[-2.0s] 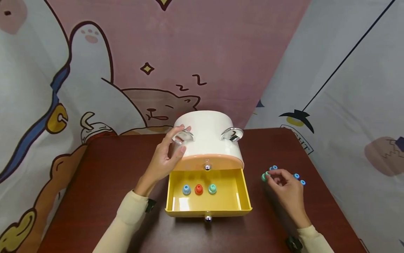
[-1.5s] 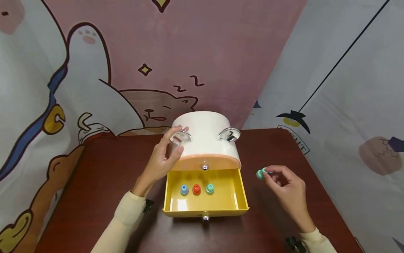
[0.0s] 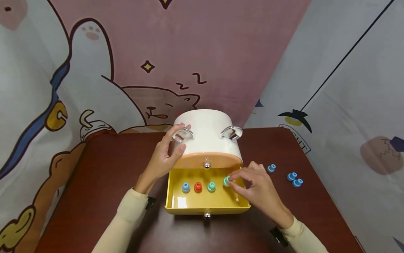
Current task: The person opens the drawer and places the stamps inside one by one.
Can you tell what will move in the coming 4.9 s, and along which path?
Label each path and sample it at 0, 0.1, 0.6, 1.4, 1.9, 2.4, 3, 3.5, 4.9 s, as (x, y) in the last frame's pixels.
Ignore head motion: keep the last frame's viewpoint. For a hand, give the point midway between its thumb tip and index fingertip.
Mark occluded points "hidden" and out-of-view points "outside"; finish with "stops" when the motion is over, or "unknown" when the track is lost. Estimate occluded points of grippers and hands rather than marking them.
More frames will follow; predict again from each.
yellow drawer: (207, 192) (207, 192) (207, 192) (207, 192) (207, 192) (207, 192) (207, 192) (207, 190) (206, 174)
right hand: (234, 183) (234, 183) (229, 186) (228, 188) (231, 184) (236, 191) (227, 214) (214, 219) (208, 182)

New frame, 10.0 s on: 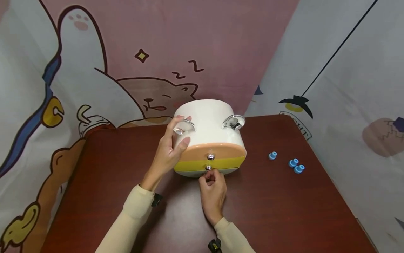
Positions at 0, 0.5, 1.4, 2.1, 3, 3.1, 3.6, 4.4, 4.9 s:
gray-green drawer: (207, 174) (207, 175) (209, 181) (212, 185) stops
right hand: (209, 178) (210, 181) (214, 197) (219, 206) (263, 182) (266, 177) (273, 159) (280, 155) (278, 156)

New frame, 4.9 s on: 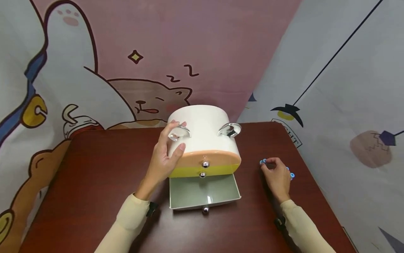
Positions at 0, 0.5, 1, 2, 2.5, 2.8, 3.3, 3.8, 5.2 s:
blue stamp: (263, 162) (261, 157) (258, 158) (254, 162) (248, 170) (237, 176) (210, 184) (196, 188) (191, 190)
right hand: (270, 163) (268, 159) (265, 157) (263, 161) (258, 171) (246, 179) (220, 186) (204, 189) (199, 191)

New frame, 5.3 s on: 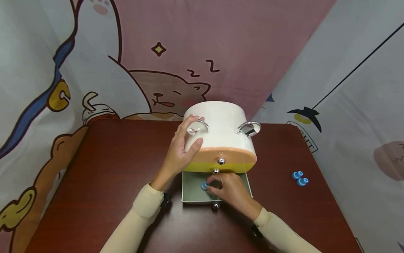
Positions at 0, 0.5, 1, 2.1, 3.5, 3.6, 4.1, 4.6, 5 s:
blue stamp: (302, 182) (302, 182) (302, 182) (302, 182) (303, 181) (303, 181) (304, 181) (301, 176) (295, 176)
right hand: (212, 187) (229, 183) (263, 176) (305, 170) (310, 181) (310, 182) (314, 181) (313, 177) (305, 176)

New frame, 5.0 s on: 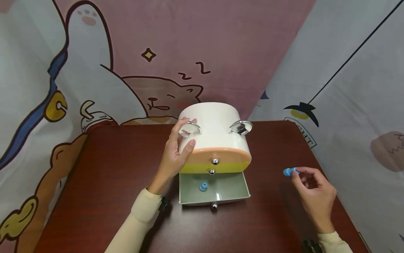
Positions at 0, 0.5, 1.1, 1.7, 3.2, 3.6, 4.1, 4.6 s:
blue stamp: (289, 172) (268, 174) (234, 181) (219, 185) (211, 186) stops
right hand: (301, 172) (279, 176) (243, 183) (225, 187) (216, 186) (224, 183) (241, 173) (262, 164)

